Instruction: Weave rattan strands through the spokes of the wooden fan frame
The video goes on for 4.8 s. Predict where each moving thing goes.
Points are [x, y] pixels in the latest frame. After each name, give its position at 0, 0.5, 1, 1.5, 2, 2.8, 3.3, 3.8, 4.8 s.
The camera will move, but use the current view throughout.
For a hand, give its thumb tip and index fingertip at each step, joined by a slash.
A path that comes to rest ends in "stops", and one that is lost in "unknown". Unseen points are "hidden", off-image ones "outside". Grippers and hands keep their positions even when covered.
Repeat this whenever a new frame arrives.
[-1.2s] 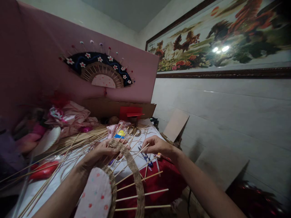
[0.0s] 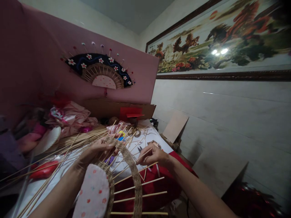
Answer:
thin rattan strand: [136, 163] [135, 164] [137, 155] [139, 157] [137, 163] [137, 166] [139, 164] [145, 158] [142, 162]
left hand: [114, 146]/[121, 139] [114, 150]/[121, 142] [112, 147]/[113, 145] unknown
right hand: [144, 165]/[138, 162] [143, 165]/[136, 162] [147, 155]/[140, 155] [144, 158]/[141, 159] [145, 165]/[139, 165] [138, 169]/[137, 168] [146, 165]/[142, 163] [153, 159]/[150, 157] [149, 164]/[144, 164]

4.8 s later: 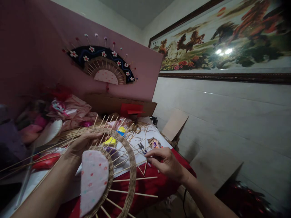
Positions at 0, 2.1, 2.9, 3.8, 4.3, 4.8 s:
wooden fan frame with pink center: [110, 168] [109, 126] [124, 145] [121, 119] [122, 125] [108, 138]
thin rattan strand: [143, 157] hidden hidden [76, 165] hidden hidden
left hand: [104, 135]/[109, 129] [86, 126]/[82, 118] [116, 138]/[118, 130] [121, 141]/[122, 135] [115, 127]/[116, 131] [100, 138]/[102, 137]
right hand: [150, 159]/[145, 158] [115, 138]/[113, 138] [129, 129]/[124, 134] [134, 128]/[130, 129] [111, 147]/[116, 140] [126, 134]/[125, 128]

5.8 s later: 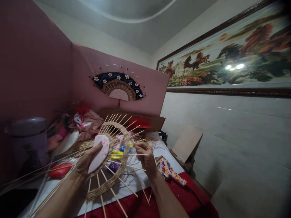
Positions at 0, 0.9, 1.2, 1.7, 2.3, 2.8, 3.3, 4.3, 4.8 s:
thin rattan strand: [135, 145] [132, 157] [131, 158] [131, 159] [126, 166] [127, 166] [126, 169] [123, 180] [117, 178]
right hand: [136, 146]/[135, 146] [136, 157]/[132, 159] [135, 163]/[131, 164] [140, 164]/[134, 162] [129, 171]/[124, 167] [131, 171]/[127, 167] [130, 176]/[125, 180] [132, 189]/[120, 185] [122, 184]/[115, 181]

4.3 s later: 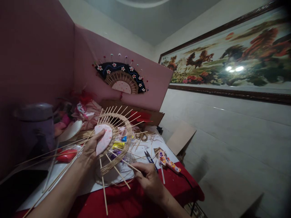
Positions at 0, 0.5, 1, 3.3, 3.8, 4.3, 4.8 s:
wooden fan frame with pink center: [113, 136] [113, 136] [111, 135] hidden [119, 129] [122, 129] [118, 127]
thin rattan strand: [128, 165] [123, 164] [122, 167] [117, 166] [132, 157] [138, 164] [137, 165]
left hand: [108, 132]/[112, 129] [107, 132]/[111, 132] [105, 132]/[106, 130] unknown
right hand: [136, 172]/[126, 169] [127, 168]/[121, 166] [129, 173]/[123, 168] [120, 164]/[115, 159] [134, 157]/[128, 160] [139, 165]/[132, 172] [139, 167]/[132, 169]

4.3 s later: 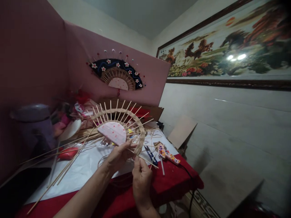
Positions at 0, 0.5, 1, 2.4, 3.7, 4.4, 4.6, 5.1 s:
wooden fan frame with pink center: [119, 125] [115, 124] [115, 122] [116, 125] [125, 128] [127, 131] [128, 131] [131, 132]
thin rattan strand: [136, 158] [136, 158] [139, 155] [146, 150] [149, 141] [150, 144] [150, 143] [156, 143]
left hand: [133, 142]/[137, 145] [132, 140]/[136, 143] [133, 140]/[135, 143] [131, 141]/[132, 142] [134, 147]/[135, 147] [133, 147]/[135, 142] [134, 147]/[136, 142] [134, 149]/[137, 146]
right hand: [137, 158]/[131, 166] [137, 160]/[131, 162] [141, 152]/[137, 157] [148, 148]/[147, 153] [152, 140]/[150, 141] [152, 143]/[152, 146] [151, 142]/[151, 145] [159, 142]/[158, 143]

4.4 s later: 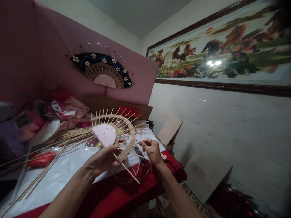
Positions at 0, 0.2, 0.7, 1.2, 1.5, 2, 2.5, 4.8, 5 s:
wooden fan frame with pink center: [114, 131] [115, 131] [118, 133] [120, 133] [120, 133] [121, 134] [121, 133] [123, 149] [123, 148]
thin rattan strand: [138, 143] [138, 142] [144, 142] [143, 139] [144, 138] [147, 141] [142, 143] [90, 143] [95, 139]
left hand: [120, 147]/[123, 143] [121, 148]/[124, 142] [121, 150]/[125, 146] [123, 152]/[127, 149] [122, 151]/[127, 148] [120, 151]/[126, 147] [120, 150]/[125, 146] [94, 142]/[94, 143] [100, 141]/[99, 143]
right hand: [140, 142]/[140, 145] [139, 141]/[139, 145] [146, 140]/[146, 142] [143, 139]/[142, 139] [146, 136]/[146, 138] [149, 138]/[150, 140] [139, 140]/[140, 143] [130, 136]/[127, 138] [131, 136]/[128, 138]

